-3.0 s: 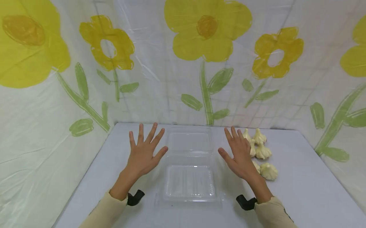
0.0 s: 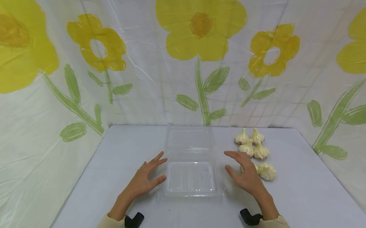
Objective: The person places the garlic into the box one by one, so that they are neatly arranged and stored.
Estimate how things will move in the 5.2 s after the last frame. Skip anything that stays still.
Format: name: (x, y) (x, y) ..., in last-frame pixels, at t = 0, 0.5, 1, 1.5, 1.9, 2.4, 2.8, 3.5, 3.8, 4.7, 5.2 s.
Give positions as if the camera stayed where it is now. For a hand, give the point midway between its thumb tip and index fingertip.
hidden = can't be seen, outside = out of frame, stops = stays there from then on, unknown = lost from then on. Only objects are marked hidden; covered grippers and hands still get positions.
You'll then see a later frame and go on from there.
white garlic bulb: (268, 172) (268, 172) (268, 172) (267, 171) (267, 171) (267, 170) (265, 167) (263, 162) (262, 160) (247, 154) (233, 154)
right hand: (223, 160) (250, 155) (258, 162) (259, 168) (259, 168) (261, 168) (262, 165) (260, 159) (259, 157) (244, 153) (232, 152)

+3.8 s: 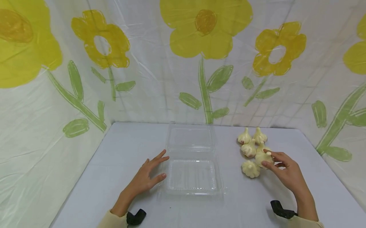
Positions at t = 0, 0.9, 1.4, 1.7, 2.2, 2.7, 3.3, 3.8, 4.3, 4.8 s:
white garlic bulb: (264, 160) (250, 154) (236, 154) (225, 156) (208, 162) (198, 164) (188, 163) (182, 165) stops
right hand: (261, 157) (247, 153) (235, 151) (223, 154) (204, 160) (193, 161) (182, 160) (175, 163) stops

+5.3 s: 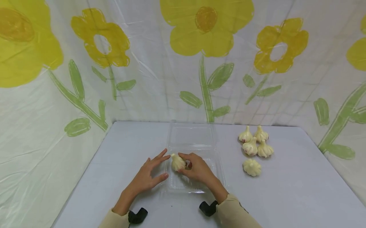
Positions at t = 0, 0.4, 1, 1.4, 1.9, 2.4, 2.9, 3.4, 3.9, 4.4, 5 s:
white garlic bulb: (252, 167) (252, 167) (252, 167) (252, 167) (252, 167) (252, 167) (252, 167) (252, 166) (252, 163) (247, 161) (237, 160)
right hand: (176, 163) (178, 162) (186, 163) (197, 162) (219, 158) (234, 159) (247, 162) (249, 164) (248, 162) (244, 159) (235, 159)

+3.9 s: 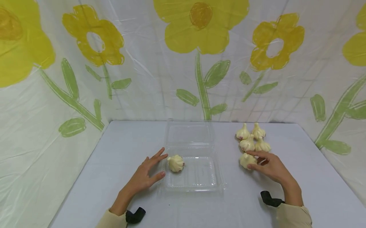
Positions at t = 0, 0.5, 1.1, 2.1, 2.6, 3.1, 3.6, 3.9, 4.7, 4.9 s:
white garlic bulb: (248, 161) (244, 158) (233, 158) (213, 163) (203, 167) (197, 172) (191, 174) (185, 176) (181, 178) (180, 178)
right hand: (245, 160) (241, 157) (232, 157) (211, 162) (200, 166) (194, 171) (187, 174) (180, 176) (175, 179) (174, 179)

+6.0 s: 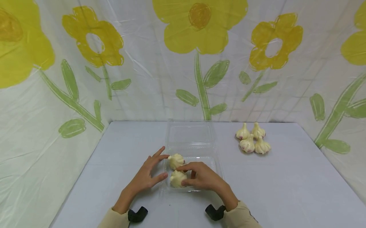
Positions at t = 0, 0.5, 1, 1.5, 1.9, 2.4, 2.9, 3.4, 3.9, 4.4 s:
right hand: (176, 178) (177, 177) (186, 169) (196, 164) (205, 158) (218, 150) (234, 145) (248, 143) (258, 142) (264, 144)

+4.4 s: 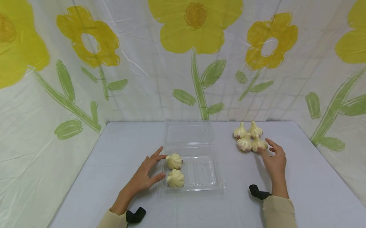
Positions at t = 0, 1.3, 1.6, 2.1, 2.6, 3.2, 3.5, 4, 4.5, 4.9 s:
white garlic bulb: (259, 145) (258, 147) (258, 147) (260, 146) (260, 143) (254, 140) (250, 139) (243, 139) (232, 141) (223, 143)
right hand: (261, 143) (257, 144) (257, 145) (259, 144) (259, 140) (252, 138) (247, 137) (241, 137) (230, 139) (222, 142)

